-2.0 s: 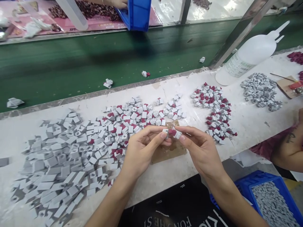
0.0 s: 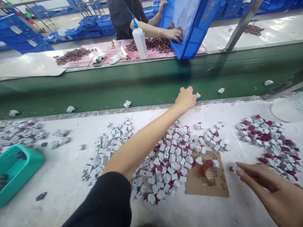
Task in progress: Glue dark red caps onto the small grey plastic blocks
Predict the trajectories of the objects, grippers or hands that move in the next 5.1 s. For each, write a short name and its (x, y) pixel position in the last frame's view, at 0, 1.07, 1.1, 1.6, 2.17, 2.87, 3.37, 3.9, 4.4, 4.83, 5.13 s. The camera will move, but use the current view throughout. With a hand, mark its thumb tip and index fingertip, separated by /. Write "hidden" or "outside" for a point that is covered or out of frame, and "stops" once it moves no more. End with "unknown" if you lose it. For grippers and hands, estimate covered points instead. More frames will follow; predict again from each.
grey piece with dark red cap: (234, 168) (235, 183) (234, 182) (227, 185) (254, 193) (254, 204) (197, 141) (191, 92) (187, 98) stops
grey plastic block: hidden (161, 139) (169, 148) (195, 177) (232, 217) (247, 202) (193, 143) (188, 93) (183, 99) stops
grey piece with dark red cap: (221, 91) (221, 91) (221, 91) (221, 91) (221, 91) (221, 91) (221, 91) (218, 109) (237, 180) (243, 176) (247, 178)
left hand: (195, 98)/(194, 94) (157, 135)/(156, 136) (162, 142)/(162, 142) (202, 207)/(210, 209) (215, 207)/(223, 205) (230, 189)/(233, 184) (186, 138)/(182, 132) (192, 91)/(188, 91) (163, 121)/(165, 117) (134, 128)/(129, 132) unknown
right hand: (237, 174)/(234, 168) (232, 183)/(227, 176) (231, 184)/(226, 177) (225, 183)/(219, 177) (245, 188)/(238, 175) (231, 188)/(230, 182) (189, 112)/(180, 109) (206, 107)/(207, 107) (238, 185)/(235, 177) (240, 175)/(232, 168) (244, 177)/(236, 169)

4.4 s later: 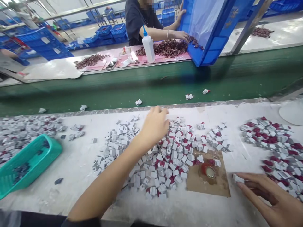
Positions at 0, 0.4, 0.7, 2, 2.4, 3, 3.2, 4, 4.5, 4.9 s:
grey piece with dark red cap: (238, 179) (242, 174) (244, 174) (237, 175) (232, 178) (178, 114) (182, 101) (195, 98) stops
grey plastic block: hidden (137, 129) hidden (224, 171) (223, 175) (174, 116) (177, 103) (192, 100) stops
grey piece with dark red cap: (206, 91) (206, 91) (206, 91) (206, 91) (206, 91) (165, 94) (179, 92) (236, 174) (238, 171) (242, 168)
grey plastic block: hidden hidden hidden hidden hidden hidden hidden hidden (136, 119) (157, 136)
left hand: (167, 119)/(169, 115) (140, 124)/(136, 128) unknown
right hand: (239, 184)/(237, 178) (241, 175)/(234, 169) (245, 175)/(238, 169) (237, 174)/(232, 166) (227, 175)/(223, 168) (168, 96)/(161, 93) (179, 95)/(174, 92) (235, 175)/(229, 171) (238, 174)/(233, 168) (241, 166)/(235, 164)

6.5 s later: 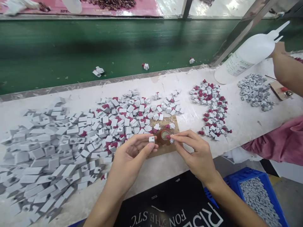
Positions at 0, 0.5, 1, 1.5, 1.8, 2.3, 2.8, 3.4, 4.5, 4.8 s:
grey piece with dark red cap: (170, 138) (176, 137) (174, 139) (163, 139) hidden (118, 52) (100, 66) stops
grey plastic block: (152, 139) (165, 136) (166, 137) (153, 137) hidden (114, 55) (95, 69) stops
grey piece with dark red cap: (145, 66) (145, 66) (145, 66) (145, 66) (145, 66) (153, 67) (186, 129) (183, 134) (182, 135) (172, 138)
left hand: (156, 141)/(154, 138) (169, 137)/(170, 134) (170, 140)/(170, 137) (159, 140)/(167, 133) (82, 78)/(75, 75) (130, 67)/(128, 67) (122, 77)/(123, 72) (73, 118)/(75, 120) unknown
right hand: (176, 141)/(168, 138) (177, 140)/(174, 132) (174, 141)/(171, 134) (173, 142)/(159, 134) (120, 75)/(110, 70) (154, 65)/(151, 73) (184, 132)/(186, 130) (185, 136)/(183, 132) (185, 138)/(181, 132) (177, 141)/(171, 138)

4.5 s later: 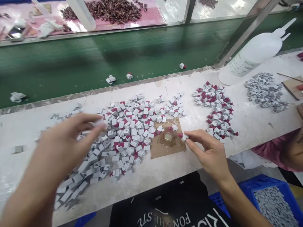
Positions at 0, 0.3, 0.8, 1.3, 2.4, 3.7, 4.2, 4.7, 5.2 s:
grey piece with dark red cap: (183, 137) (173, 140) (176, 141) (182, 145) (114, 157) (102, 76) (82, 81) stops
grey plastic block: hidden hidden (156, 166) (161, 168) (114, 154) (98, 79) (78, 83) stops
grey piece with dark red cap: (182, 66) (182, 66) (182, 66) (182, 66) (182, 66) (178, 71) (195, 95) (202, 101) (193, 132)
grey plastic block: hidden hidden hidden hidden hidden hidden hidden (86, 110) (140, 155)
right hand: (186, 139)/(182, 134) (179, 143)/(173, 139) (179, 141)/(176, 137) (185, 144)/(182, 139) (140, 150)/(132, 149) (170, 64)/(170, 64) (187, 89)/(189, 93) (200, 101)/(198, 102) (193, 138)/(194, 132)

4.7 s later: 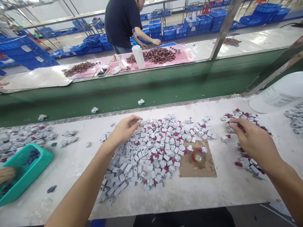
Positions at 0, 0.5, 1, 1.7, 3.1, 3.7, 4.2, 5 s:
grey piece with dark red cap: (232, 124) (228, 157) (230, 165) (227, 164) (209, 164) (219, 174) (225, 173) (166, 97)
grey plastic block: (140, 122) (188, 171) (198, 193) (198, 198) (201, 187) (215, 176) (219, 171) (165, 97)
grey piece with dark red cap: hidden hidden hidden (226, 109) (226, 109) (226, 109) (226, 109) (203, 117)
left hand: (144, 124)/(142, 121) (181, 167)/(179, 159) (195, 190)/(192, 183) (192, 191)/(192, 189) (197, 177)/(195, 172) (213, 170)/(209, 163) (213, 165)/(212, 162) (163, 101)/(162, 98)
right hand: (232, 125)/(229, 126) (229, 160)/(228, 155) (228, 168)/(235, 167) (229, 170)/(227, 166) (210, 163)/(206, 161) (218, 173)/(215, 164) (215, 168)/(210, 162) (201, 117)/(199, 115)

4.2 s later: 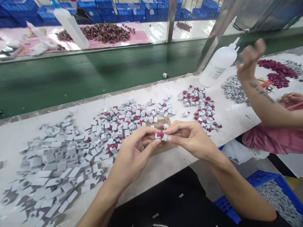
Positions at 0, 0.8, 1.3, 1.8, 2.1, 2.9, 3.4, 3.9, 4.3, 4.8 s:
grey piece with dark red cap: (163, 136) (114, 78) (99, 80) stops
grey plastic block: (158, 136) (111, 79) (96, 82) stops
grey piece with dark red cap: (166, 75) (158, 96) (181, 132) (179, 128) (174, 130) (164, 134) (169, 129) (168, 129) (136, 83) (126, 84)
grey plastic block: hidden hidden (66, 123) (99, 122) (166, 170) (153, 146) (162, 134) (163, 131) (133, 85) (123, 85)
grey piece with dark red cap: hidden (178, 64) (178, 64) (178, 64) (178, 64) (178, 64) (178, 64) (178, 64) (178, 64) (149, 84)
left hand: (163, 136)/(163, 134) (117, 87)/(115, 83) (70, 121)/(65, 119) (98, 118)/(97, 117) (165, 163)/(163, 162) (151, 142)/(153, 138) (162, 130)/(162, 128) (162, 128)/(166, 124) (135, 85)/(134, 81) (143, 81)/(144, 81)
right hand: (161, 137)/(159, 134) (156, 96)/(156, 95) (183, 137)/(182, 133) (182, 133)/(180, 130) (175, 133)/(174, 129) (167, 135)/(163, 130) (169, 128)/(167, 122) (166, 126)/(163, 121) (159, 77)/(156, 72) (150, 86)/(144, 81)

